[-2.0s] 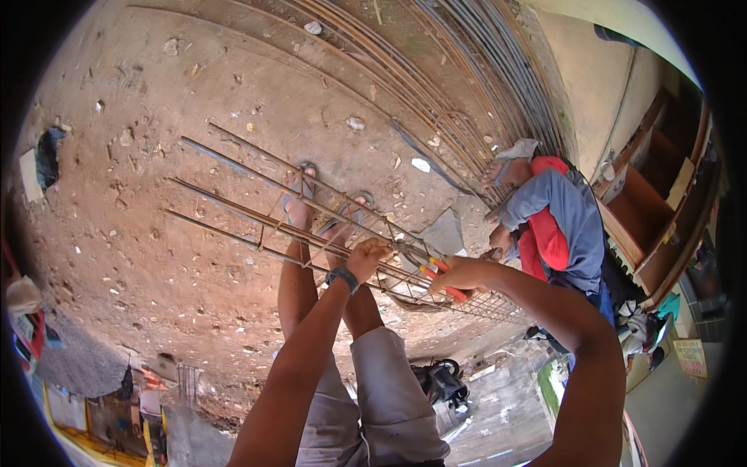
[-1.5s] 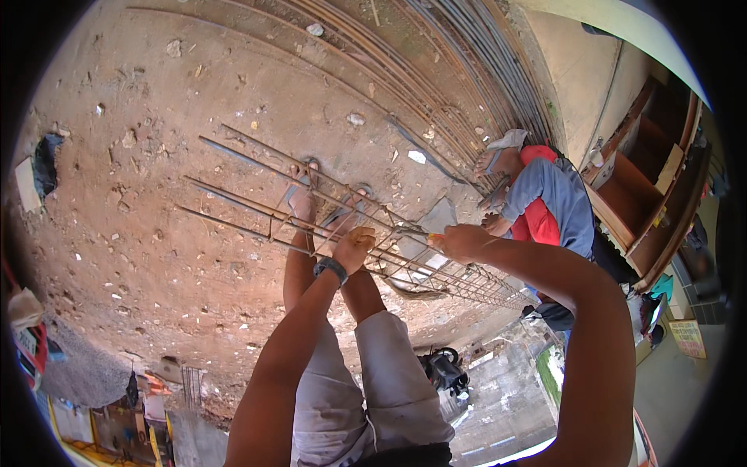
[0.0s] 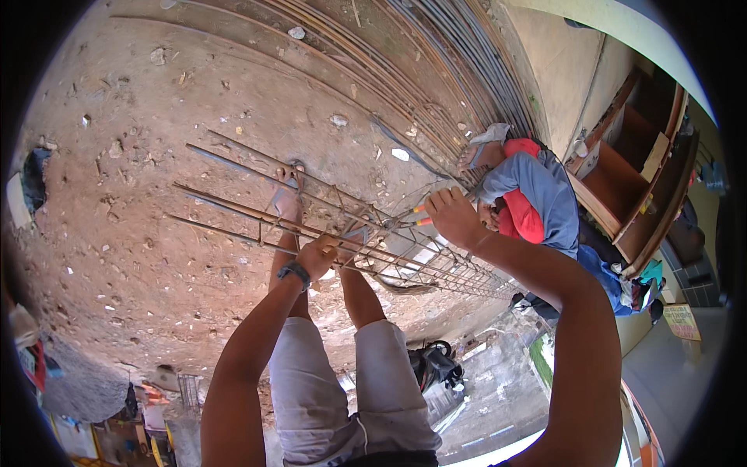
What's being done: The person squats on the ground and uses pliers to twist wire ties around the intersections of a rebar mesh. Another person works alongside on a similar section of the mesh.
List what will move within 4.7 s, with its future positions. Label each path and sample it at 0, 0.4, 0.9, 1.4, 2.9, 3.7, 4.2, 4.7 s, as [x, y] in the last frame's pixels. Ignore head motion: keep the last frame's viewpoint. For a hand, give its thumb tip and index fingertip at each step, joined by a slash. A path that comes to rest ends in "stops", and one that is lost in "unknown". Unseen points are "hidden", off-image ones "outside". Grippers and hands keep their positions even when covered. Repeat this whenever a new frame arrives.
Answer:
orange-handled pliers: [413, 216] [415, 224] [421, 233] [413, 298] [364, 242] stops
thin wire tie: hidden hidden hidden hidden [396, 262] [400, 235] [399, 236] [398, 245]
left hand: [336, 251]/[335, 243] [333, 250]/[333, 243] [373, 245]/[378, 246] [394, 261]/[410, 252] [381, 253]/[384, 253] [400, 243]/[396, 244] stops
right hand: [435, 219]/[436, 209] [434, 244]/[444, 243] [426, 255]/[432, 257] [416, 308]/[397, 322] [409, 268]/[405, 265] [408, 225]/[406, 224] [408, 225]/[404, 224] [407, 246]/[401, 245]

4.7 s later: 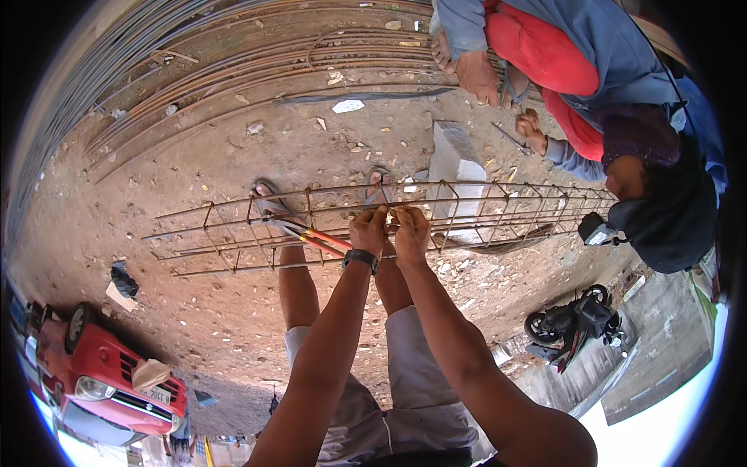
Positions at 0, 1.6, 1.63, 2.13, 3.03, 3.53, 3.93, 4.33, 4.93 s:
orange-handled pliers: [308, 236] [308, 236] [308, 236] [308, 236] [308, 236] [302, 224] [305, 212] [422, 214] [404, 184]
thin wire tie: [390, 212] [390, 202] [391, 201] [392, 193] [396, 211] hidden hidden hidden hidden
left hand: [382, 206]/[387, 214] [388, 197]/[396, 213] [382, 196]/[394, 213] [391, 198]/[402, 208] [392, 203]/[394, 206] [401, 207]/[403, 202] [413, 270]/[416, 262] [392, 211]/[393, 210] [403, 202]/[410, 201]
right hand: [400, 208]/[395, 211] [398, 204]/[405, 203] [398, 207]/[405, 205] [397, 194]/[406, 199] [410, 221]/[413, 222] [326, 231]/[332, 212] [334, 231]/[345, 221] [470, 215]/[463, 197] [451, 174]/[425, 158]

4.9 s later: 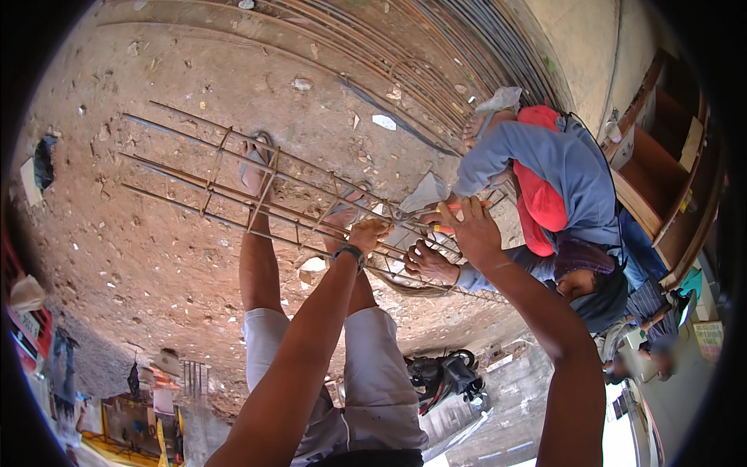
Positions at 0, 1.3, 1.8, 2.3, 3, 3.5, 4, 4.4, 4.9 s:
orange-handled pliers: [430, 216] [421, 218] [421, 245] [420, 242] [408, 250] [409, 224] [406, 257] [410, 242] [388, 248]
left hand: [387, 224]/[390, 225] [391, 221]/[392, 223] [394, 228]/[396, 234] [391, 233]/[394, 230] [382, 232]/[387, 218] [300, 221]/[313, 207] [203, 244]/[209, 237] [222, 222]/[228, 213] [242, 248]/[244, 236]
right hand: [456, 224]/[444, 203] [443, 224]/[448, 211] [418, 272]/[431, 271] [435, 263]/[443, 251] [428, 241]/[415, 268] [433, 226]/[436, 206] [409, 259]/[402, 285] [407, 249]/[413, 270] [372, 266]/[386, 261]

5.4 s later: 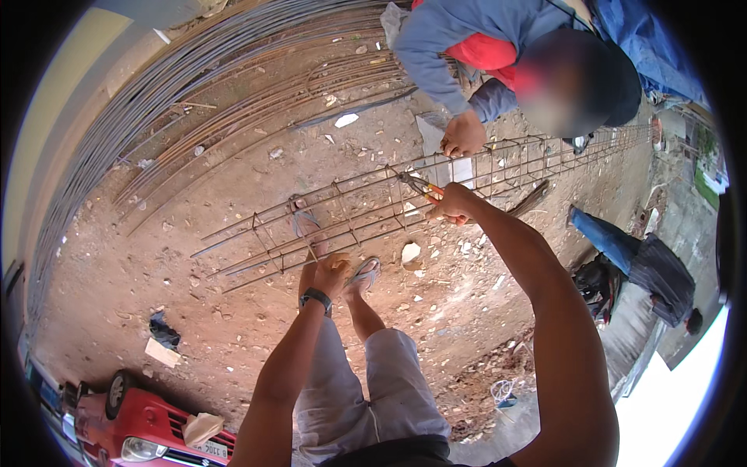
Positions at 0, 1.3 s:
orange-handled pliers: [426, 190] [372, 278]
left hand: [348, 262]/[348, 257] [337, 272]/[328, 257]
right hand: [436, 221]/[442, 214] [372, 305]/[372, 299]

